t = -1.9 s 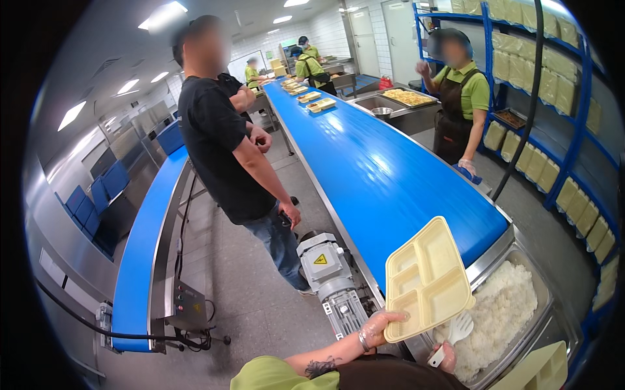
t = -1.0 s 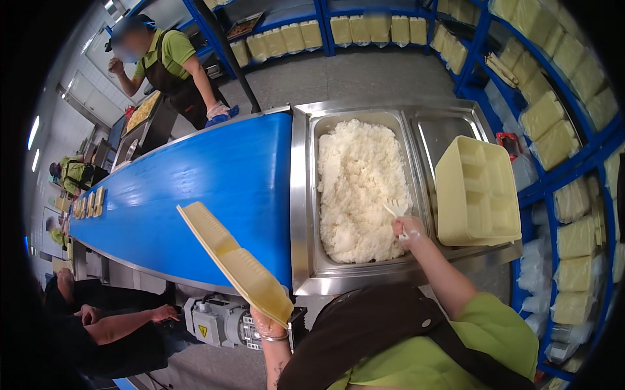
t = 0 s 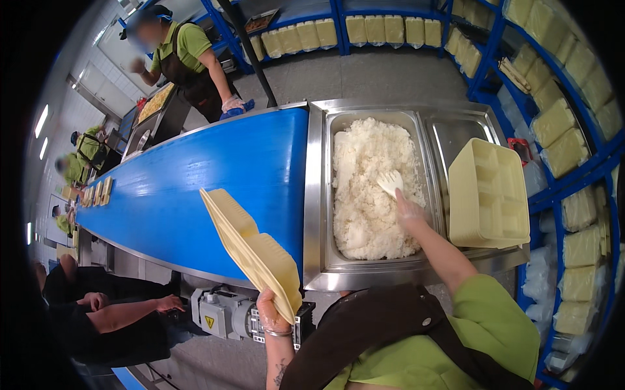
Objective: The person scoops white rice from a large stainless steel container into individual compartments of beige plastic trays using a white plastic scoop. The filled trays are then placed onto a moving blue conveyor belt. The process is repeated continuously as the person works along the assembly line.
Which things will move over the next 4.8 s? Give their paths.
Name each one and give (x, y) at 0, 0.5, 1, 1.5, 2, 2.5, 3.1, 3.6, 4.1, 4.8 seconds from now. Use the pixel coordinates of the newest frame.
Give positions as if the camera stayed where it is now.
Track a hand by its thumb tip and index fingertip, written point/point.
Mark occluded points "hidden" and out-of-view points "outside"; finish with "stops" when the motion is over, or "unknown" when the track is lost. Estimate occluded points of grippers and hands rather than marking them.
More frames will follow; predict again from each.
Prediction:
white slotted plastic rice scoop: (394, 187) (387, 175) (398, 232) (381, 203) (399, 206) (395, 195) (365, 205) (352, 202) (362, 189) (381, 204)
beige compartment tray: (254, 253) (278, 250) (299, 249) (288, 262) (319, 244) (368, 227) (338, 242) (313, 247) (280, 246) (223, 223)
left hand: (268, 282)/(274, 279) (284, 283)/(288, 270) (281, 286)/(285, 270) (271, 300)/(272, 278) (299, 273)/(303, 261) (354, 234)/(338, 213) (322, 259)/(318, 229) (292, 273)/(302, 255) (276, 265)/(281, 249) (252, 233)/(244, 225)
right hand: (399, 214)/(397, 197) (397, 197)/(396, 182) (409, 241)/(402, 239) (384, 203)/(382, 205) (402, 209)/(398, 209) (398, 208)/(396, 197) (392, 224)/(381, 213) (380, 218)/(372, 209) (385, 212)/(375, 202) (397, 224)/(391, 217)

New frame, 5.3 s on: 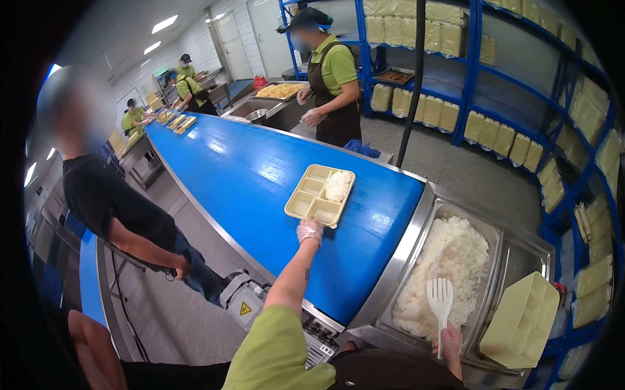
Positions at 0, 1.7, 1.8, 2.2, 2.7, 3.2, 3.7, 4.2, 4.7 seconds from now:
white slotted plastic rice scoop: (440, 305) hidden hidden hidden hidden hidden hidden hidden (429, 312)
beige compartment tray: (320, 195) (298, 212) stops
left hand: (320, 225)/(318, 223) (443, 313)/(452, 302) (442, 313)/(452, 302) (442, 315)/(451, 304) (440, 317)/(449, 305) (441, 315)/(447, 306) (438, 313)/(444, 305) (444, 317)/(451, 308) (481, 339)/(508, 322)
right hand: (444, 329)/(441, 318) (433, 336)/(430, 334) (432, 336)/(430, 333) (430, 336)/(428, 332) (427, 334)/(427, 333) (428, 328)/(426, 326) (426, 325)/(425, 324) (427, 326)/(424, 326) (439, 337)/(436, 337)

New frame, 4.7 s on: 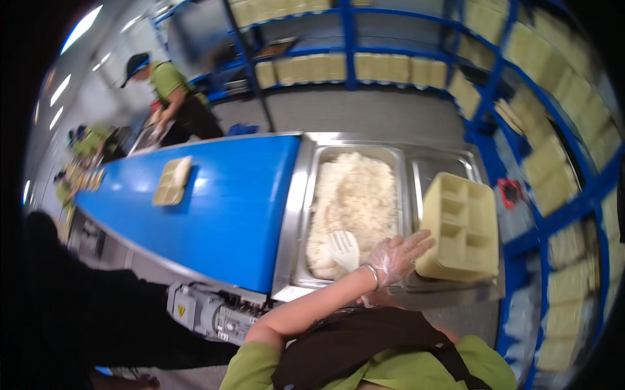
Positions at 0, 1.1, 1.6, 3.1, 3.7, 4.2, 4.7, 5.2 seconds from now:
white slotted plastic rice scoop: (346, 255) (378, 235) (377, 217) (365, 208) (376, 236) (373, 252) (368, 247) (366, 247)
beige compartment tray: (467, 225) (323, 185) (265, 234) (272, 248) (295, 246) (283, 264) (296, 274) (294, 277)
left hand: (409, 266)/(432, 239) (277, 223)/(287, 201) (246, 266)/(256, 249) (249, 268)/(263, 258) (272, 285)/(285, 275) (257, 289)/(271, 276) (268, 301)/(284, 288) (267, 305)/(283, 291)
right hand: (368, 277)/(367, 278) (379, 244)/(375, 240) (375, 221)/(376, 218) (374, 228)/(373, 213) (389, 262)/(389, 245) (388, 265)/(387, 261) (381, 258)/(381, 255) (379, 257)/(381, 254)

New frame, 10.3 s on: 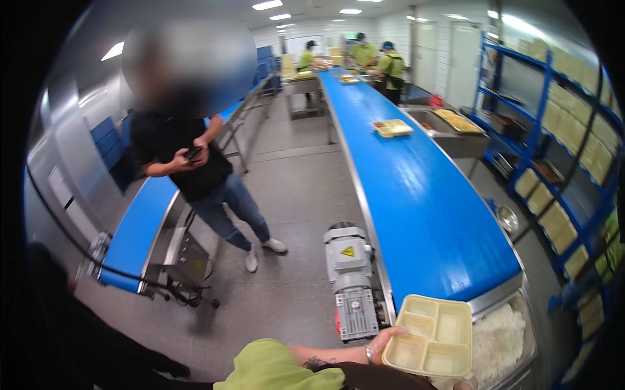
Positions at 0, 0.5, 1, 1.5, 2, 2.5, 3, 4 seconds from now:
white slotted plastic rice scoop: hidden hidden hidden hidden hidden (459, 370) (459, 376) (481, 369)
beige compartment tray: (432, 336) (423, 331) (422, 332) (423, 332) (422, 331) (417, 317) (431, 308) (465, 336)
left hand: (405, 330)/(419, 336) (397, 329)/(412, 331) (396, 329)/(410, 334) (396, 327)/(407, 332) (394, 328)/(406, 333) (386, 307)/(400, 310) (409, 299)/(420, 302) (459, 329)/(460, 332)

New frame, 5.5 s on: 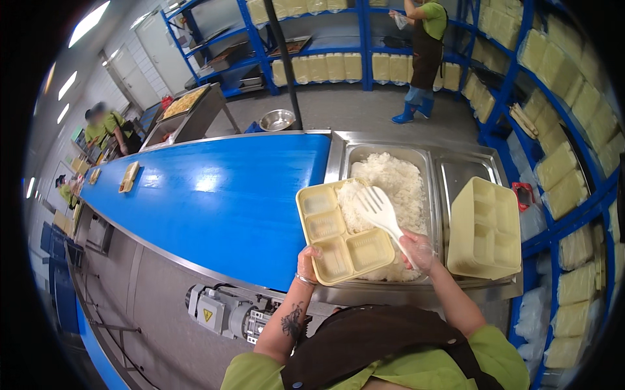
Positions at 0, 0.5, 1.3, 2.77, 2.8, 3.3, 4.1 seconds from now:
white slotted plastic rice scoop: (382, 215) (398, 232) (399, 246) (396, 245) (395, 243) (386, 253) (389, 249)
beige compartment tray: (344, 230) (255, 211) (229, 184) (206, 182) stops
beige compartment tray: (494, 227) (494, 227) (494, 227) (514, 211) (518, 212) (359, 227) (317, 249)
left hand: (308, 255)/(320, 241) (232, 224)/(227, 220) (244, 208)/(239, 203) (490, 238)/(487, 227) (492, 231)/(488, 219) (333, 277)/(347, 257) (313, 281)/(323, 278)
right hand: (402, 238)/(398, 228) (411, 252)/(406, 248) (409, 268)/(402, 261) (405, 276)/(401, 277) (404, 276)/(400, 276) (387, 274)/(384, 271) (391, 268)/(391, 262)

